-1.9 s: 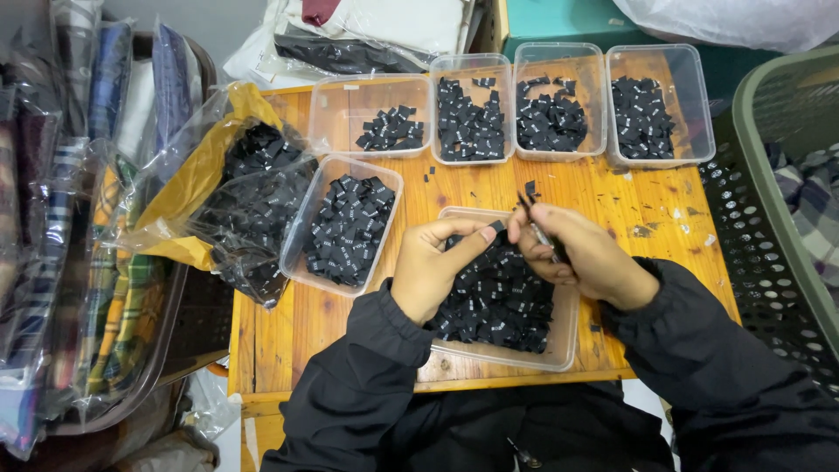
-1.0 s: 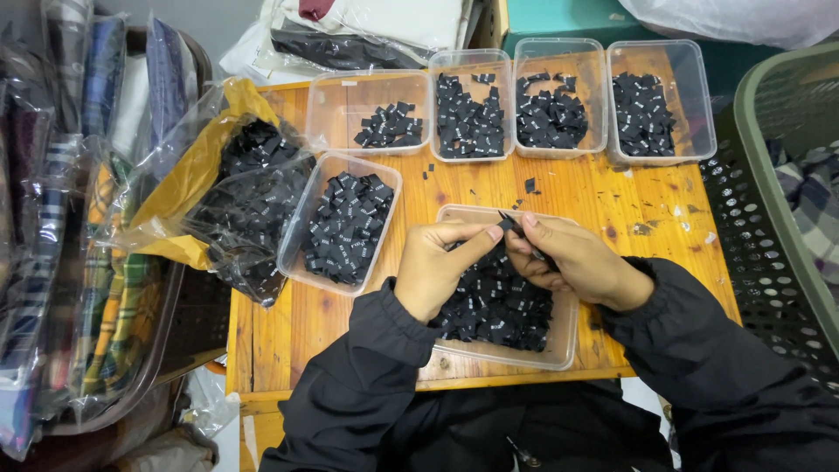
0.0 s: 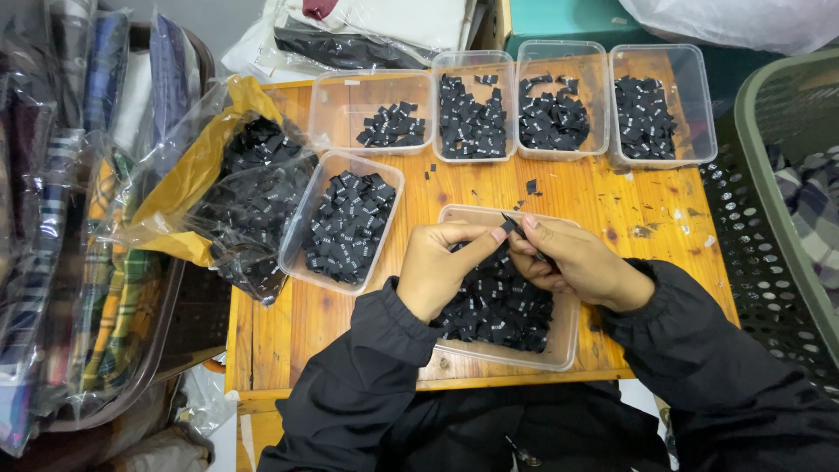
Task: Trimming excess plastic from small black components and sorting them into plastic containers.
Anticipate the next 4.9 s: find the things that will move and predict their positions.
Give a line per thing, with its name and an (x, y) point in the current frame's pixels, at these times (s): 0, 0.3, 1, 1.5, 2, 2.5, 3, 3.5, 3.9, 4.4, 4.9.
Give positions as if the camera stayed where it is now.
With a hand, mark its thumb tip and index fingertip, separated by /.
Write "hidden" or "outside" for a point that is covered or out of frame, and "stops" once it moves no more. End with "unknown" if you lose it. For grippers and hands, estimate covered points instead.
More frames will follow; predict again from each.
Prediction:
black thread snips: (528, 241) (528, 242) (529, 242) (529, 242) (542, 226) (541, 213) (548, 213) (604, 159) (515, 121) (547, 179) (533, 204)
small black label: (507, 226) (507, 226) (508, 227) (508, 228) (506, 227) (504, 229) (512, 230) (548, 187) hidden hidden hidden
left hand: (506, 235)/(506, 228) (506, 235)/(506, 228) (505, 235)/(506, 230) (505, 236)/(505, 229) (503, 232)/(505, 226) (486, 227)/(487, 258) (488, 242)/(504, 244) (492, 245)/(497, 213) (481, 234)/(496, 210) (484, 240)/(492, 208) (491, 239)/(487, 211)
right hand: (519, 209)/(529, 255) (518, 210)/(529, 256) (518, 209)/(532, 256) (519, 211)/(532, 257) (541, 196)/(524, 239) (518, 228)/(510, 226) (526, 216)/(517, 223) (560, 181)/(556, 178) (500, 133)/(499, 128) (509, 184)/(506, 187) (497, 227)/(493, 219)

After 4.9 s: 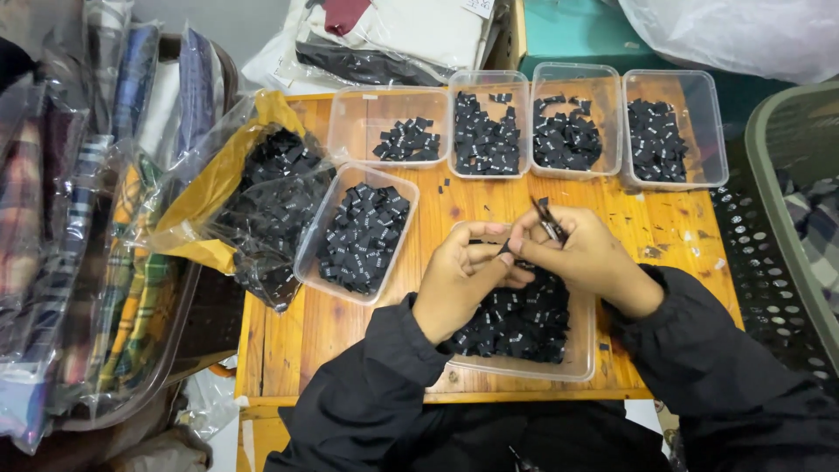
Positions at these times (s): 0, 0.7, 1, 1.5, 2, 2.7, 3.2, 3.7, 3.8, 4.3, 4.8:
black thread snips: (551, 224) (531, 243) (530, 246) (522, 247) stops
left hand: (508, 257)/(504, 229) (494, 244)/(502, 237) (500, 242)/(505, 235) (496, 238)/(500, 235) (496, 242)/(500, 237) (498, 241)/(500, 237) (496, 241)/(499, 236) (496, 241)/(500, 239) stops
right hand: (514, 246)/(511, 237) (523, 211)/(532, 258) (518, 217)/(531, 264) (516, 224)/(530, 271) (510, 224)/(527, 272) (512, 223)/(530, 271) (512, 224)/(532, 271) (509, 227)/(531, 273) stops

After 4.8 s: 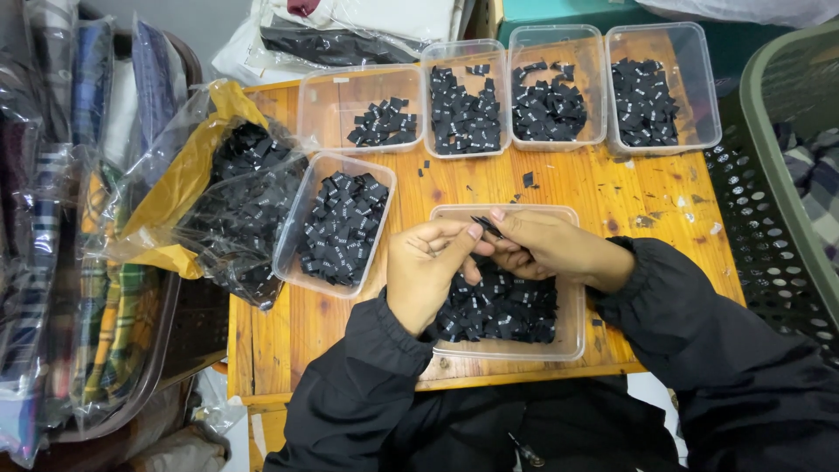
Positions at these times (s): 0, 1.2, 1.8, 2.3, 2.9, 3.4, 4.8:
black thread snips: (492, 228) (516, 204) (517, 210) (528, 195) (523, 199) (519, 211) (506, 232)
small black label: (478, 223) (482, 224) (480, 225) (485, 215) (484, 222) (473, 214) (480, 206)
left hand: (476, 226)/(478, 222) (475, 222)/(474, 212) (475, 223)/(475, 209) (472, 222)/(471, 211) (463, 218)/(476, 216) (464, 216)/(466, 209) (473, 212)/(473, 205)
right hand: (486, 212)/(514, 255) (502, 204)/(503, 237) (484, 242)/(475, 234) (507, 207)/(496, 207) (494, 225)/(490, 225) (519, 180)/(497, 224) (498, 198)/(503, 248)

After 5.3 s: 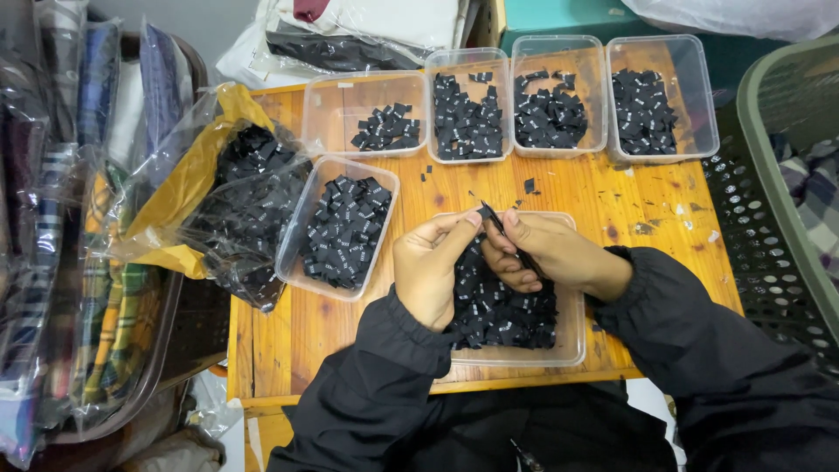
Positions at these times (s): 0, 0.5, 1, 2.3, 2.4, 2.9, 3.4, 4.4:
black thread snips: (509, 237) (517, 228) (543, 197) (548, 193) (553, 226) (540, 214) (532, 218) (526, 230)
small black label: (484, 211) (483, 211) (496, 224) hidden hidden hidden hidden hidden
left hand: (477, 216)/(477, 210) (476, 218)/(478, 211) (491, 227)/(495, 219) (489, 262)/(491, 251) (487, 259)/(491, 250) (481, 245)/(497, 253) (487, 256)/(495, 254) (494, 249)/(499, 247)
right hand: (502, 205)/(507, 254) (521, 190)/(507, 249) (497, 217)/(497, 206) (504, 198)/(497, 200) (519, 229)/(504, 220) (515, 218)/(505, 228) (498, 222)/(495, 211) (497, 246)/(498, 241)

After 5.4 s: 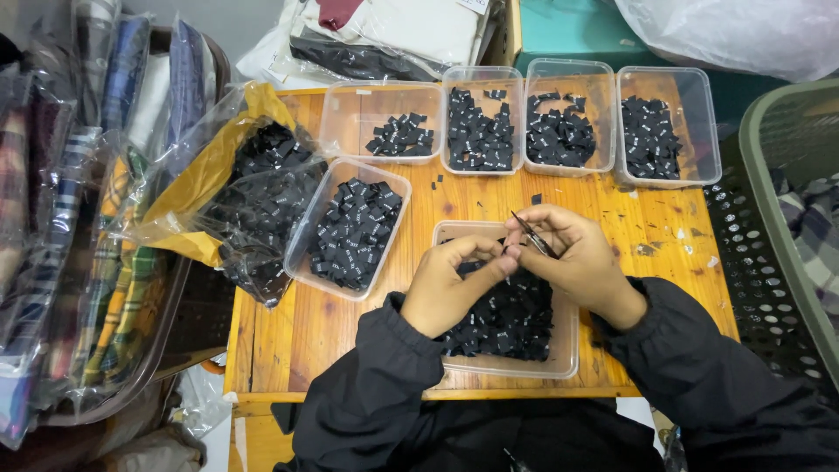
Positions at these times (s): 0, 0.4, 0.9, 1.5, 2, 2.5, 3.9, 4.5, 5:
black thread snips: (534, 237) (534, 230) (521, 250) (517, 255) stops
left hand: (517, 262)/(515, 255) (507, 253)/(504, 255) (490, 246)/(486, 250) (493, 248)/(492, 244) (498, 254)/(497, 251) stops
right hand: (510, 251)/(510, 220) (514, 242)/(509, 223) (521, 224)/(504, 258) (516, 231)/(511, 278) (510, 227)/(522, 278) stops

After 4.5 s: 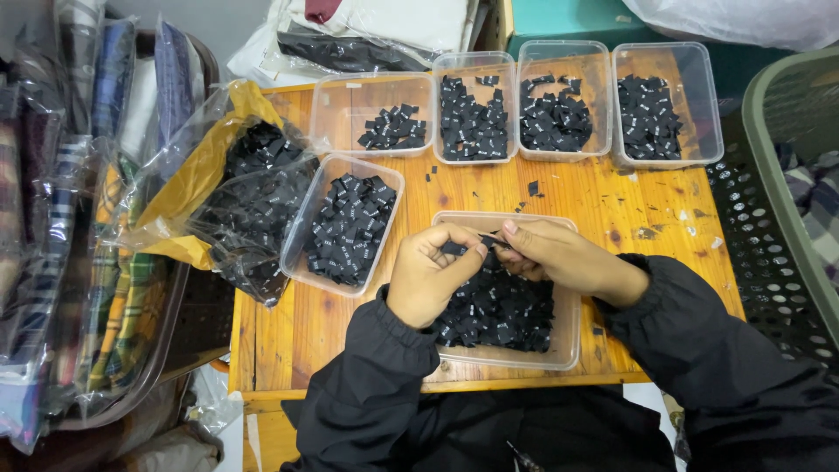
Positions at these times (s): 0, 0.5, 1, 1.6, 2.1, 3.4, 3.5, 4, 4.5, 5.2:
black thread snips: (505, 240) (505, 241) (506, 241) (506, 242) (505, 242) (511, 241) (516, 239) (532, 224) (535, 223) (526, 220)
right hand: (499, 221)/(518, 269) (498, 219)/(522, 267) (498, 218)/(522, 266) (500, 218)/(523, 265) (498, 220)/(523, 266) (507, 212)/(513, 261) (513, 204)/(504, 265) (495, 273)/(497, 248) (499, 250)/(493, 242) (508, 230)/(500, 236)

